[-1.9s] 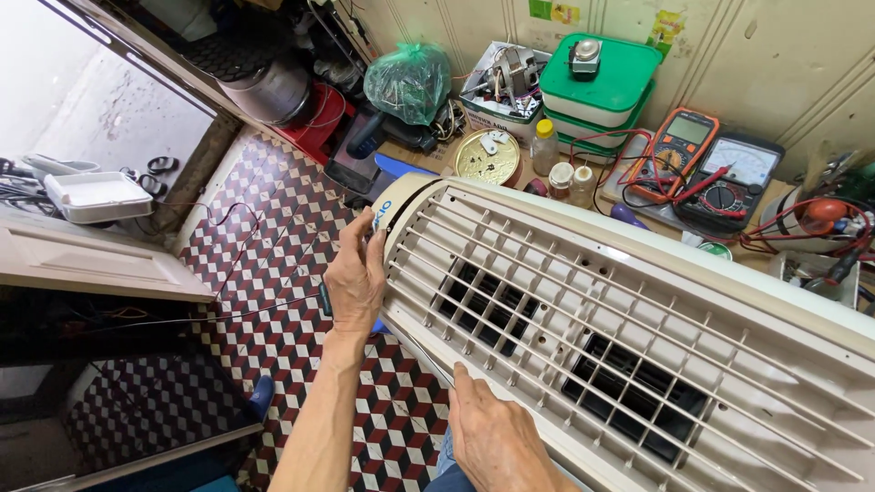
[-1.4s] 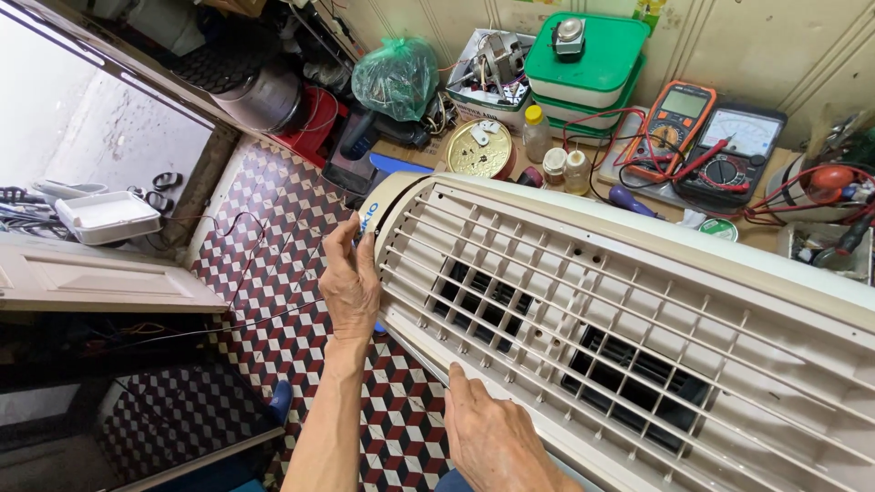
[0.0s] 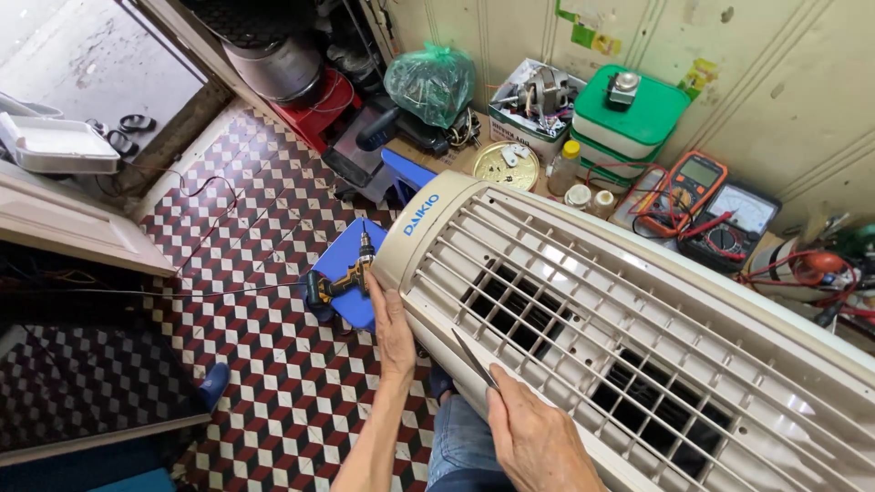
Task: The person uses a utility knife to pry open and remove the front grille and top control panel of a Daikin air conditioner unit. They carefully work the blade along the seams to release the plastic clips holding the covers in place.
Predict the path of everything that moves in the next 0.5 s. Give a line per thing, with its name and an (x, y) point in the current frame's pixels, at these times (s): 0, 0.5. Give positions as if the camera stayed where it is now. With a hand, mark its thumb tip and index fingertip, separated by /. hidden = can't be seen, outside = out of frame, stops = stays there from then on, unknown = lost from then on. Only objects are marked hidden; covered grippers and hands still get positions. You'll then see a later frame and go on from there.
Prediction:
white and beige Daikio air cooler: (622, 342) (588, 353)
left hand: (388, 292)/(367, 270) (381, 312)/(414, 305)

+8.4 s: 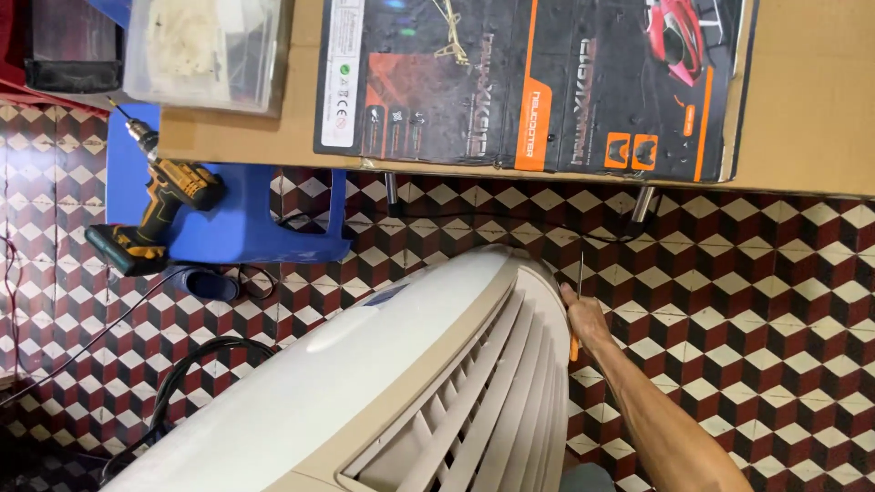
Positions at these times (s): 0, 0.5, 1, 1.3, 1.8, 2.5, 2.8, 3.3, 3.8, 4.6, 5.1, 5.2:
white and beige Daikio air cooler: (403, 396) (405, 377) (388, 446) outside outside outside outside outside outside outside outside outside
knife with orange handle: (577, 303) (572, 283) (652, 360) (524, 385) (466, 404) (520, 405) (527, 402) (521, 371) (430, 418) (403, 462) (358, 469) (347, 478)
right hand: (566, 286)/(557, 319) (560, 263)/(557, 294) (622, 359)/(615, 373) (511, 412)/(504, 392) (434, 421)/(467, 409) (514, 434)/(515, 457) (534, 427)/(535, 440) (516, 393)/(525, 397) (434, 419)/(459, 411) (397, 460)/(450, 447) (350, 472)/(390, 449) (339, 479)/(376, 453)

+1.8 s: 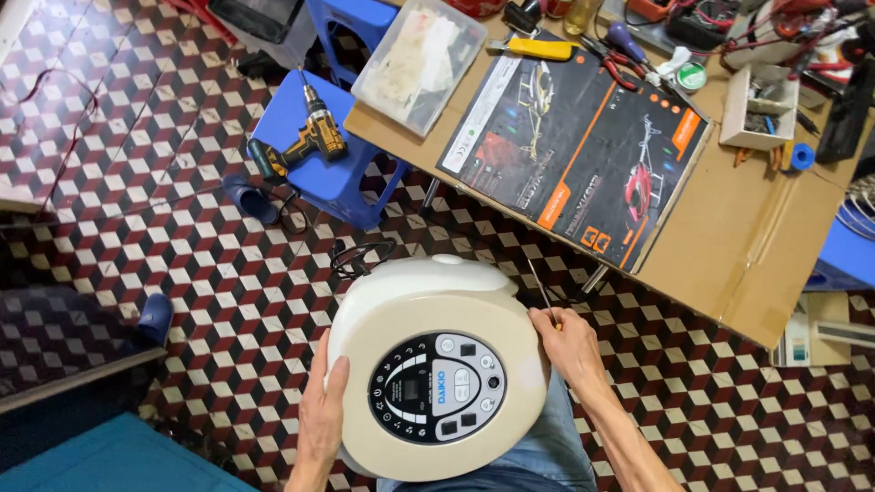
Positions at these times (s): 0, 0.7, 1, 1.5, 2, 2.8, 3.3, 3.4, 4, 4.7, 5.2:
white and beige Daikio air cooler: (435, 362) (436, 368) (440, 377) (454, 386) (467, 366) (468, 377) (470, 389) stops
knife with orange handle: (550, 312) (562, 332) (565, 333) (571, 314) (529, 310) (502, 329) (478, 321) (467, 325) (465, 336) (489, 333) (506, 340)
left hand: (338, 355)/(327, 330) (531, 333)/(502, 323) (551, 337)/(517, 329) (566, 350)/(537, 335) (577, 359)/(551, 345) (572, 360)/(556, 355) (581, 375)/(565, 365) (580, 375)/(568, 369) (576, 383)/(572, 375) (574, 376)/(564, 370) (577, 383)/(560, 375)
right hand: (535, 311)/(539, 319) (551, 347)/(547, 360) (563, 348)/(562, 355) (563, 325)/(565, 330) (538, 308)/(545, 314) (502, 325)/(532, 330) (482, 317)/(498, 319) (471, 320)/(486, 319) (465, 331)/(492, 330) (488, 330)/(509, 329) (508, 336)/(535, 340)

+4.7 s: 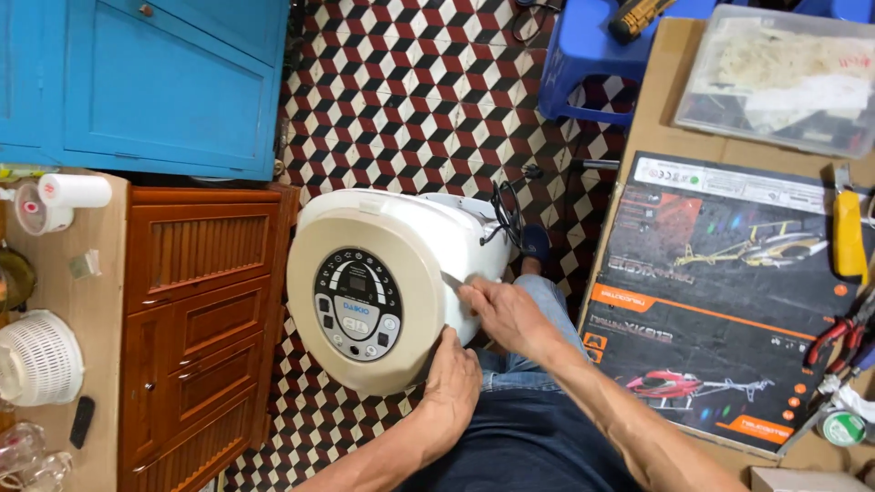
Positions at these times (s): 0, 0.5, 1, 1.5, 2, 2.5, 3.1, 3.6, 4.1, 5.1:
white and beige Daikio air cooler: (390, 284) (391, 286) (393, 288) (394, 297) (389, 295) (387, 311) (369, 336) (367, 275) (368, 221) (349, 239)
knife with orange handle: (459, 288) (461, 305) (460, 306) (494, 316) (480, 324) (496, 331) (404, 251) (503, 312) (490, 223) (477, 328)
left hand: (459, 377)/(459, 363) (456, 385)/(453, 365) (455, 383)/(447, 374) (453, 389)/(452, 367) (460, 360)/(463, 336) (386, 402)/(400, 399) (367, 424)/(390, 402) (297, 334)/(322, 331) (322, 285)/(326, 279) (319, 323)/(336, 305)
right hand: (463, 288)/(473, 304) (466, 307)/(475, 331) (463, 309)/(470, 330) (469, 319)/(465, 321) (459, 312)/(449, 291) (460, 316)/(458, 311) (380, 266)/(409, 259) (461, 265)/(459, 258) (464, 227)/(470, 226) (437, 302)/(442, 323)

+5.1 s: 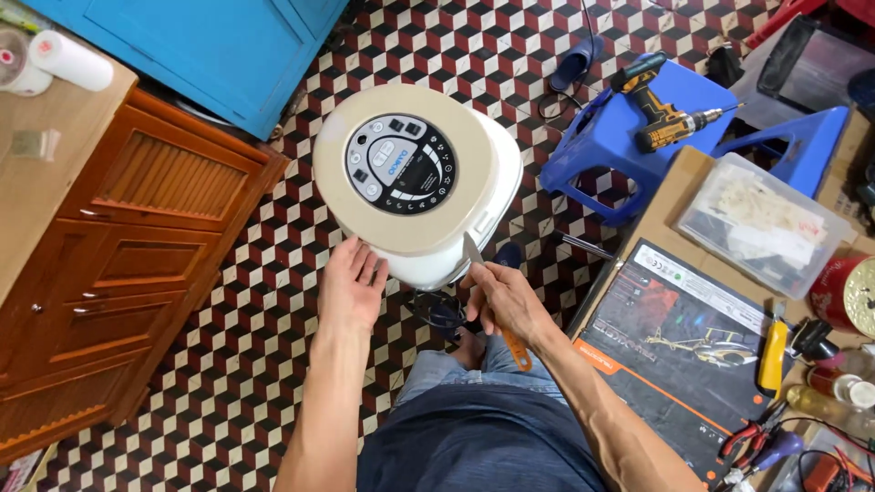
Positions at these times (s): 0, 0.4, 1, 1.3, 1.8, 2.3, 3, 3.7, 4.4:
white and beige Daikio air cooler: (417, 184) (411, 183) (417, 185) (435, 192) (443, 194) (444, 195) (486, 198) (480, 214) (396, 208)
knife with orange handle: (496, 303) (488, 306) (483, 314) (481, 313) (481, 301) (491, 301) (477, 246) (484, 249) (442, 351)
left hand: (352, 236)/(361, 237) (334, 232)/(359, 238) (339, 217)/(365, 237) (348, 206)/(361, 234) (351, 199)/(365, 229) (358, 204)/(371, 231) (465, 228)/(447, 174) (379, 125)/(364, 94) (314, 231)/(325, 237)
right hand: (476, 264)/(465, 288) (467, 260)/(457, 287) (462, 267)/(453, 282) (473, 264)/(453, 271) (484, 248)/(464, 264) (483, 247)/(466, 267) (477, 248)/(464, 269) (488, 261)/(469, 260) (426, 316)/(413, 319)

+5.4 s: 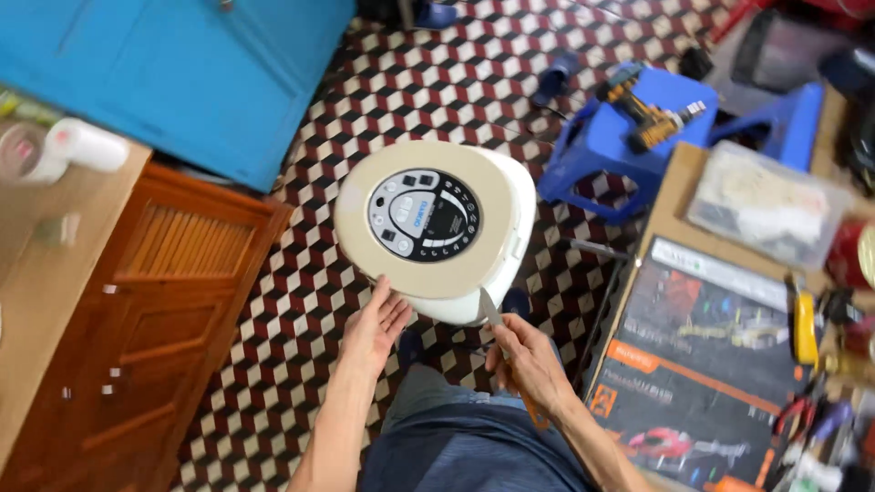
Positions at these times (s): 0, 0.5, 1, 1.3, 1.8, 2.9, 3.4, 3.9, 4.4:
white and beige Daikio air cooler: (437, 230) (454, 204) (443, 219) (453, 233) (478, 198) (529, 164) stops
knife with orange handle: (509, 348) (505, 341) (579, 353) (537, 346) (601, 289) (613, 174) (609, 159) (646, 181) (642, 176)
left hand: (386, 280)/(396, 286) (403, 257)/(408, 272) (391, 279)/(392, 291) (384, 288)/(395, 309) (368, 203)/(376, 240) (529, 96)/(510, 112) (540, 95)/(510, 112) (540, 96)/(511, 125) (539, 98)/(509, 125)
right hand: (497, 325)/(484, 330) (507, 306)/(492, 310) (558, 316)/(552, 325) (525, 315)/(516, 316) (607, 263)/(588, 270) (623, 175)/(627, 193) (616, 158)/(615, 173) (613, 162)/(611, 171) (599, 161)/(604, 177)

